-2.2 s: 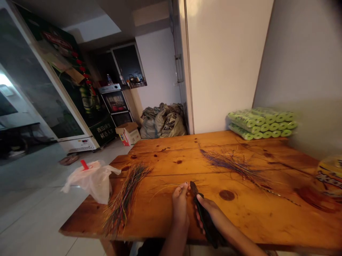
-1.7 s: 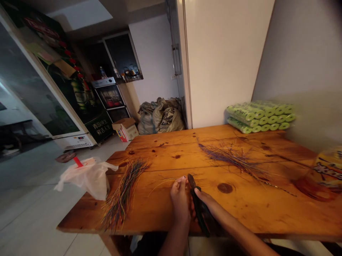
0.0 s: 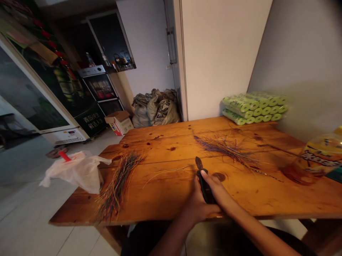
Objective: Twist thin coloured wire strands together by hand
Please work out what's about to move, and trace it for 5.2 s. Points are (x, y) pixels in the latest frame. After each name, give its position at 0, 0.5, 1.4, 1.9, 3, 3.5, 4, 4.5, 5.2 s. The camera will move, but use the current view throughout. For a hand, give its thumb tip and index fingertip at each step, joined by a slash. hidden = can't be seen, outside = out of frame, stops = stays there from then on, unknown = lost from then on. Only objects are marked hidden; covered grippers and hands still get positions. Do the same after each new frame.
dark-handled cutting pliers: (205, 182) (208, 182) (206, 189) (203, 189) (206, 181) (209, 185) (206, 188) (205, 189) (212, 187)
left hand: (225, 210)/(209, 175) (190, 169)/(182, 159) (182, 165)/(182, 164) (185, 167)/(184, 166) (227, 214)/(210, 174) (227, 216)/(213, 178) (191, 169)/(193, 166) (194, 170)/(193, 163) (190, 167)/(188, 167)

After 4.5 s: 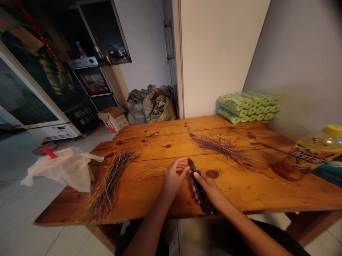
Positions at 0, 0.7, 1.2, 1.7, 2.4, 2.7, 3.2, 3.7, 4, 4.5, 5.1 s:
dark-handled cutting pliers: (199, 186) (206, 184) (217, 170) (209, 174) (211, 169) (195, 187) (195, 183) (196, 182) (199, 180) (201, 179) (199, 184)
left hand: (188, 167)/(188, 160) (185, 164)/(183, 164) (189, 168)/(185, 163) (189, 168)/(188, 163) (179, 161)/(179, 162) (174, 161)/(174, 160) (175, 162)/(176, 161) (179, 162)/(179, 162) (200, 180)/(195, 165) (215, 203)/(201, 170) (179, 162)/(178, 160)
right hand: (194, 172)/(194, 182) (200, 167)/(197, 179) (215, 160)/(205, 161) (205, 167)/(194, 163) (206, 161)/(197, 161) (188, 175)/(187, 186) (187, 175)/(188, 183) (188, 173)/(191, 184) (192, 168)/(192, 178) (194, 167)/(196, 182) (191, 173)/(194, 185)

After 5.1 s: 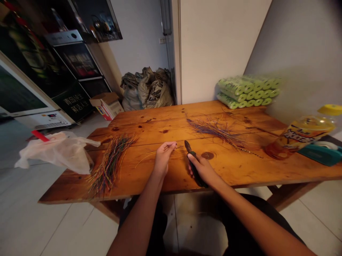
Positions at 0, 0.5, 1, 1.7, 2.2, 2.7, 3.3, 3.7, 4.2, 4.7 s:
dark-handled cutting pliers: (195, 164) (195, 163) (187, 166) (188, 166) (189, 165) (188, 165) (189, 163) (190, 158) (189, 156) (195, 158)
left hand: (176, 144)/(175, 143) (171, 142)/(167, 138) (173, 143)/(174, 143) (176, 144)/(176, 143) (174, 144)/(174, 143) (175, 145)/(174, 144) (171, 142)/(174, 144) (204, 179)/(192, 149) (206, 178)/(189, 148) unknown
right hand: (188, 154)/(190, 164) (188, 152)/(187, 159) (181, 156)/(179, 164) (182, 156)/(180, 163) (182, 154)/(184, 165) (182, 155)/(182, 164) (182, 152)/(183, 162) (186, 149)/(186, 159) (187, 147)/(187, 158) (192, 148)/(189, 157)

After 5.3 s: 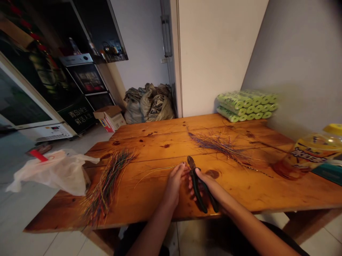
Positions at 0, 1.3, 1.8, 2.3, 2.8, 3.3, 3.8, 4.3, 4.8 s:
dark-handled cutting pliers: (199, 183) (207, 180) (214, 174) (222, 166) (229, 171) stops
small bunch of thin yellow and coloured wire strands: (159, 169) (156, 171) (155, 170) (155, 169) (159, 169) (163, 166) (156, 160) (159, 160) (189, 175)
left hand: (185, 164)/(188, 165) (175, 167)/(178, 169) (171, 161)/(173, 160) (148, 173)/(149, 165) (158, 170)/(160, 167) (161, 165)/(163, 167) (154, 156)/(157, 157) (158, 154)/(158, 156) (190, 172)/(192, 173)
right hand: (194, 169)/(190, 180) (200, 166)/(198, 175) (211, 159)/(205, 166) (219, 169)/(224, 164) (205, 163)/(206, 158) (203, 162)/(202, 159) (205, 158)/(202, 157) (198, 159)/(195, 159) (189, 167)/(188, 171)

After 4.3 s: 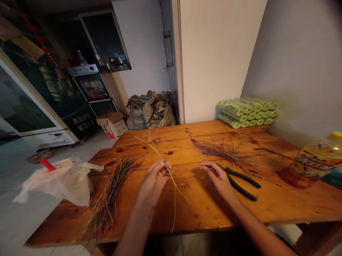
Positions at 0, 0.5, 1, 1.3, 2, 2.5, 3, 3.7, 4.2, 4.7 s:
small bunch of thin yellow and coloured wire strands: (167, 168) (197, 183) (191, 182) (185, 185) (173, 181) (173, 179) (172, 178) (173, 178) (177, 179) (198, 192)
left hand: (165, 162)/(165, 163) (197, 180)/(198, 181) (194, 179)/(194, 181) (186, 185)/(188, 186) (175, 178)/(176, 176) (174, 176)/(175, 175) (174, 175)/(176, 174) (174, 175)/(175, 174) (179, 177)/(179, 175) (200, 197)/(200, 196)
right hand: (204, 166)/(201, 166) (196, 175)/(195, 179) (208, 163)/(203, 161) (209, 178)/(201, 175) (197, 195)/(188, 189) (194, 197)/(191, 186) (188, 225)/(184, 213) (187, 231)/(182, 234) (202, 190)/(201, 191) (200, 188)/(198, 187)

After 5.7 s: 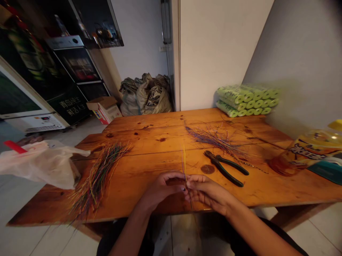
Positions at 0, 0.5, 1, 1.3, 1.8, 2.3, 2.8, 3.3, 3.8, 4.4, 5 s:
small bunch of thin yellow and coloured wire strands: (186, 184) (186, 181) (186, 176) (184, 176) (186, 177) (184, 176) (186, 181) (184, 182) (185, 182) (185, 179) (186, 182)
left hand: (186, 187)/(187, 178) (185, 179)/(180, 180) (183, 176)/(184, 175) (183, 174)/(184, 178) (183, 179)/(183, 176) (178, 173)/(178, 171) (181, 179)/(183, 178) (180, 179)/(183, 181) (181, 180)/(184, 181) (180, 177)/(180, 177) (182, 180)/(183, 180)
right hand: (187, 183)/(186, 186) (185, 179)/(186, 184) (188, 178)/(187, 181) (190, 176)/(186, 178) (187, 177)/(187, 182) (188, 176)/(186, 180) (188, 181)/(189, 186) (186, 182)/(187, 187) (187, 180)/(188, 186) (192, 173)/(189, 179) (188, 181)/(189, 184)

